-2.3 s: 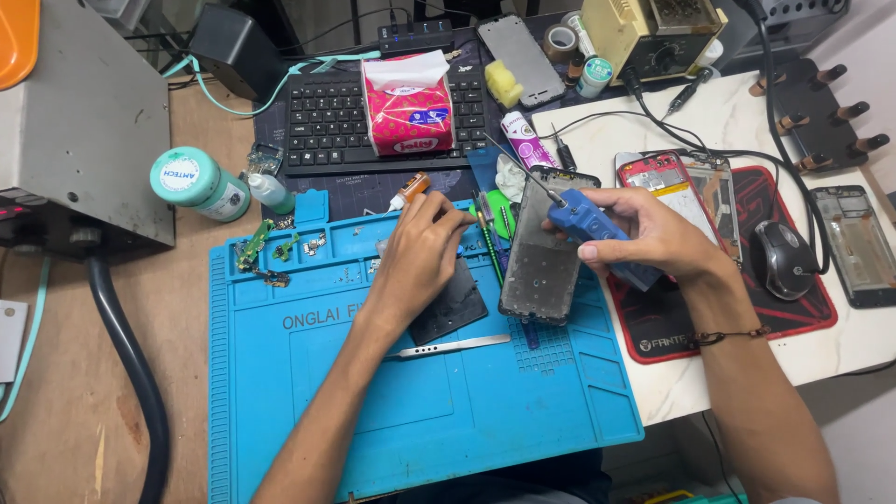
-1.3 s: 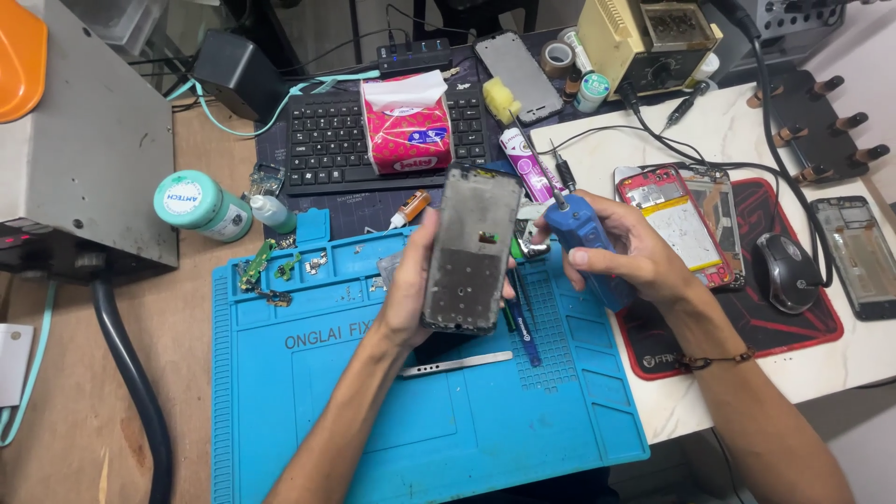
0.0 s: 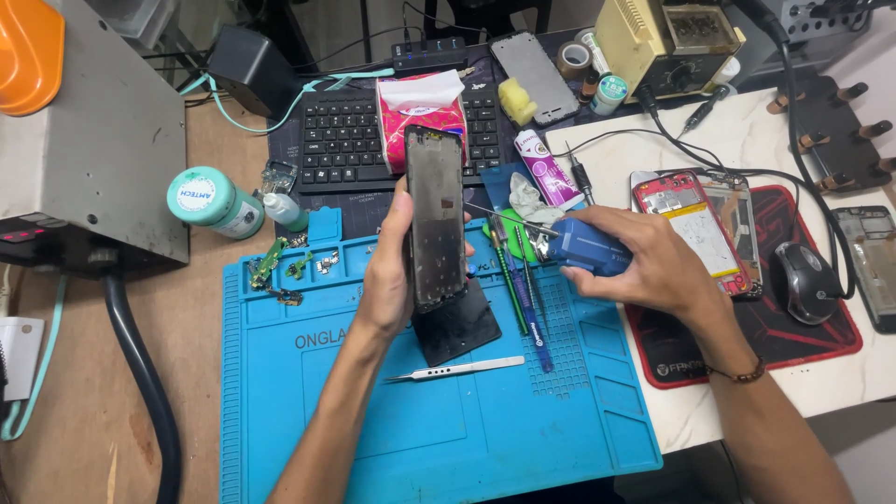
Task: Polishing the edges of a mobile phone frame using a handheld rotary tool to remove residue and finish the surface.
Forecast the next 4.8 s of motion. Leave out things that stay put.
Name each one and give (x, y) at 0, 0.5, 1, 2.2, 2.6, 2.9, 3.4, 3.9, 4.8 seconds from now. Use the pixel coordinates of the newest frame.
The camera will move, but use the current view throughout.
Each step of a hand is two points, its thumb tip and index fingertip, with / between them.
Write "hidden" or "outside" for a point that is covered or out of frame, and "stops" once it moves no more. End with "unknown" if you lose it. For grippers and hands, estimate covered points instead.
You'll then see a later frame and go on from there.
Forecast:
grey and black phone frame: (437, 217) (452, 225) (446, 220) (463, 164) (473, 188) (467, 183) (465, 184) (469, 182) (473, 181)
blue handheld rotary tool: (591, 248) (589, 251) (587, 255) (604, 223) (603, 236) (596, 235) stops
left hand: (405, 204)/(448, 175) (441, 212)/(450, 169) (427, 211)/(446, 174) (452, 130)/(477, 117) (474, 142)/(497, 137) (467, 147)/(489, 144) (464, 146)/(487, 137) (472, 149)/(484, 134) (474, 152)/(483, 136)
right hand: (561, 275)/(564, 220) (562, 278)/(568, 223) (559, 284)/(564, 228) (574, 244)/(581, 189) (576, 258)/(577, 206) (569, 256)/(569, 205) (563, 263)/(562, 212) stops

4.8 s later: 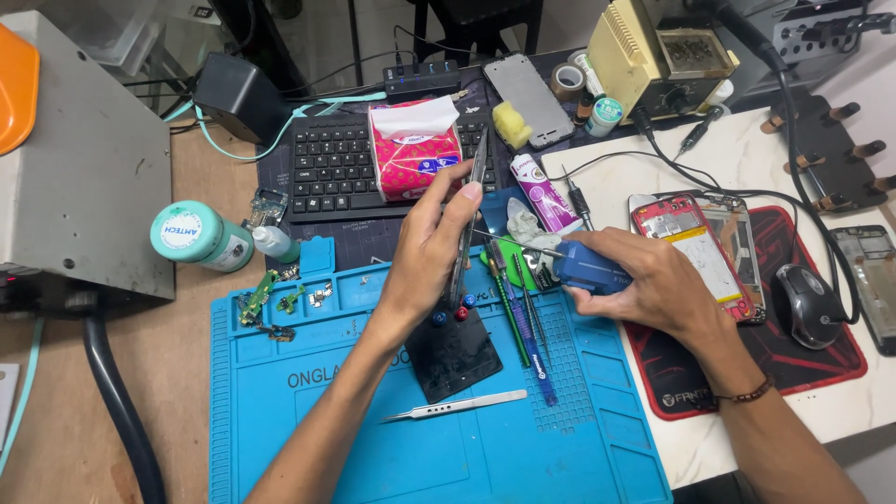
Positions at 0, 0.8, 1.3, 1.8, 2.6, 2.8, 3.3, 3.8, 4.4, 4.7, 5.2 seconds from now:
grey and black phone frame: (470, 217) (471, 219) (466, 219) (461, 211) (438, 232) (433, 229) (452, 247) (497, 287) (516, 197) (496, 202) (515, 283)
blue handheld rotary tool: (592, 269) (594, 268) (592, 272) (593, 273) (610, 251) (611, 263) (633, 277) (629, 291) (625, 268) (609, 314) (634, 263)
left hand: (471, 191)/(479, 168) (472, 188)/(478, 165) (469, 187)/(479, 164) (459, 181)/(476, 162) (434, 169)/(472, 225) (423, 165)/(486, 212) (444, 186)/(517, 221) (492, 229)/(551, 286) (510, 252)/(504, 189) (490, 214)/(495, 179) (518, 237)/(549, 234)
right hand: (566, 293)/(565, 241) (569, 289)/(568, 237) (567, 294)/(565, 243) (565, 298)/(563, 245) (586, 274)/(594, 222) (586, 282)/(587, 233) (644, 273)/(590, 239) (653, 296)/(583, 257) (642, 252)/(580, 229) (629, 329)/(554, 295) (651, 262)/(589, 222)

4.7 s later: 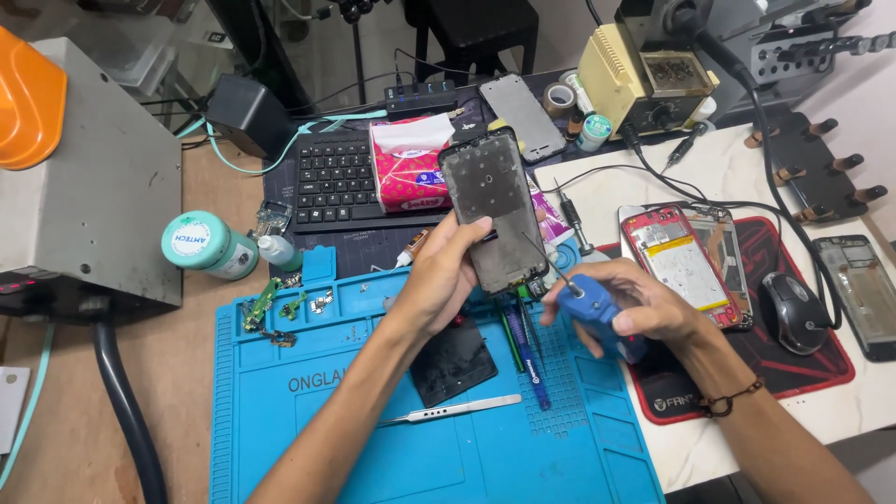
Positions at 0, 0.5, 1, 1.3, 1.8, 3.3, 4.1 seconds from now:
grey and black phone frame: (494, 210) (513, 288) (501, 243) (495, 201) (440, 197) stops
blue handheld rotary tool: (602, 316) (627, 269) (613, 271) (598, 296) (601, 262) (574, 284) (572, 288)
left hand: (488, 222)/(494, 189) (514, 242)/(545, 240) (422, 172)/(520, 225) (534, 242)/(508, 196) (407, 165)/(465, 192) (412, 166)/(438, 163) (420, 171)/(419, 164)
right hand: (621, 330)/(550, 299) (643, 267)/(583, 230) (621, 262)/(570, 240) (604, 294)/(551, 265) (575, 288)/(573, 232) (550, 310)/(544, 257) (551, 314)/(547, 260)

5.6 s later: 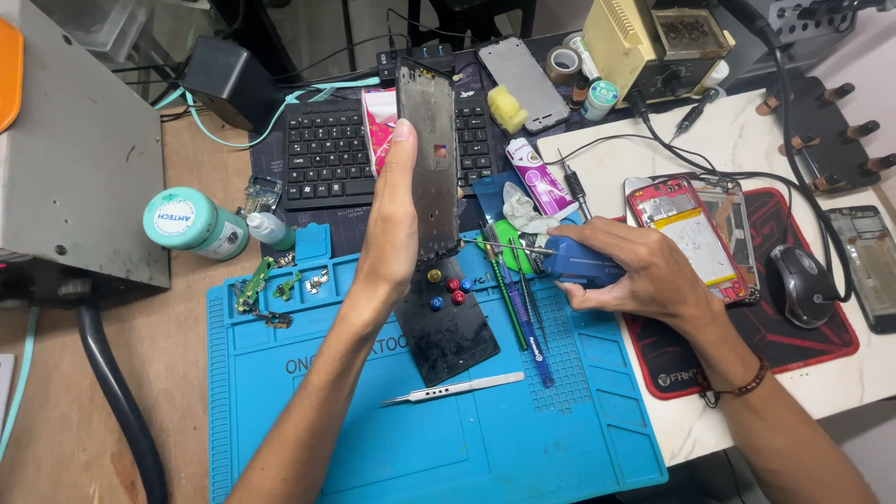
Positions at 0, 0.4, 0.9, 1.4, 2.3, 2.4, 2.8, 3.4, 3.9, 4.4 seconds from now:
grey and black phone frame: (431, 161) (431, 162) (433, 162) (436, 163) (443, 165) (442, 165) (435, 163) (437, 158) (471, 181) (474, 185)
blue handheld rotary tool: (581, 262) (583, 265) (592, 261) (586, 265) (587, 264) (587, 264) (585, 266) (589, 267) (583, 274) (577, 282)
left hand: (398, 135)/(450, 132) (398, 126)/(452, 125) (400, 129)/(453, 126) (399, 129)/(456, 125) (404, 135)/(464, 130) (405, 136)/(464, 130) (399, 132)/(462, 125) (402, 140)/(466, 130) (451, 161)/(466, 145) (452, 155)/(492, 159)
right hand: (558, 292)/(553, 236) (559, 294)/(553, 239) (565, 289)/(561, 235) (562, 294)/(557, 240) (561, 293)/(557, 237) (563, 293)/(559, 238) (563, 296)/(558, 240) (563, 297)/(559, 240) (560, 303)/(553, 246) (554, 312)/(543, 257)

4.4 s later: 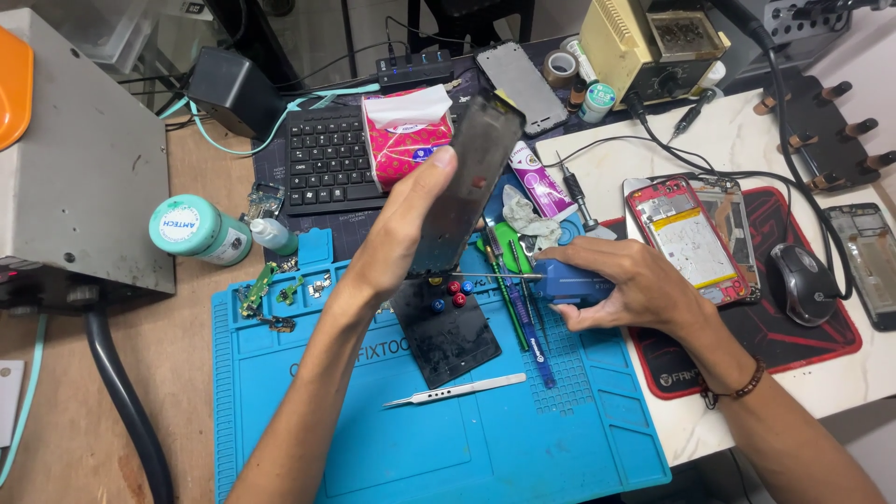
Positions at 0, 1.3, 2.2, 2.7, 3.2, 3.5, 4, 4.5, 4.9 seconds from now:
grey and black phone frame: (468, 186) (440, 157) (461, 200) (454, 190) (446, 171) (428, 160) (420, 154) (419, 154) (409, 158)
blue handheld rotary tool: (574, 281) (582, 264) (571, 289) (571, 283) (575, 276) (578, 267) stops
left hand: (445, 157)/(486, 161) (417, 144)/(472, 138) (465, 151)/(477, 186) (446, 135)/(473, 174) (419, 138)/(473, 175) (387, 131)/(463, 152) (371, 144)/(450, 134) (367, 153)/(450, 140) (351, 161)/(445, 142)
right hand: (551, 311)/(540, 257) (558, 293)/(553, 240) (551, 317)/(538, 265) (552, 311)/(540, 261) (552, 306)/(543, 251) (555, 296)/(548, 241) stops

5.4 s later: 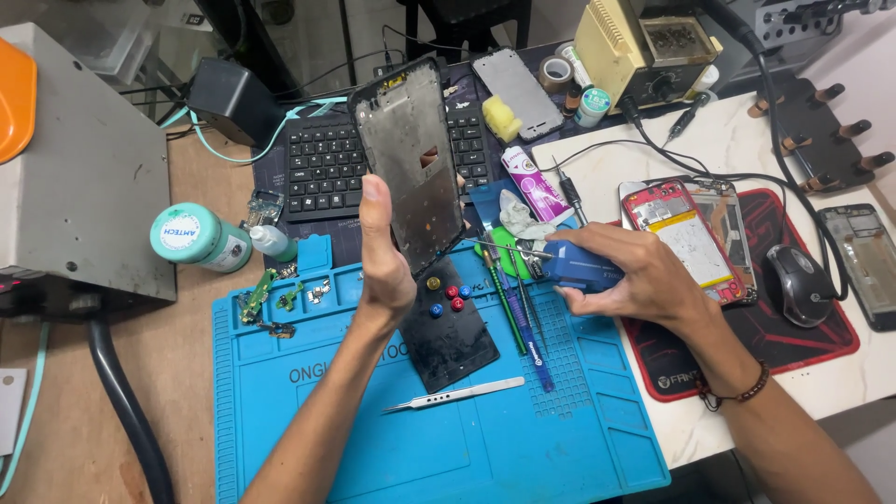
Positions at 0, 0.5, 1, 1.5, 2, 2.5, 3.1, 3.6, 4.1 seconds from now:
grey and black phone frame: (410, 165) (409, 165) (418, 163) (422, 164) (440, 168) (417, 159) stops
left hand: (366, 188)/(444, 155) (360, 180)/(440, 150) (373, 174)/(443, 146) (374, 163)/(436, 128) (387, 167)/(439, 127) (382, 164)/(429, 122) (372, 159)/(437, 131) (367, 174)/(452, 154) (369, 176)/(453, 159)

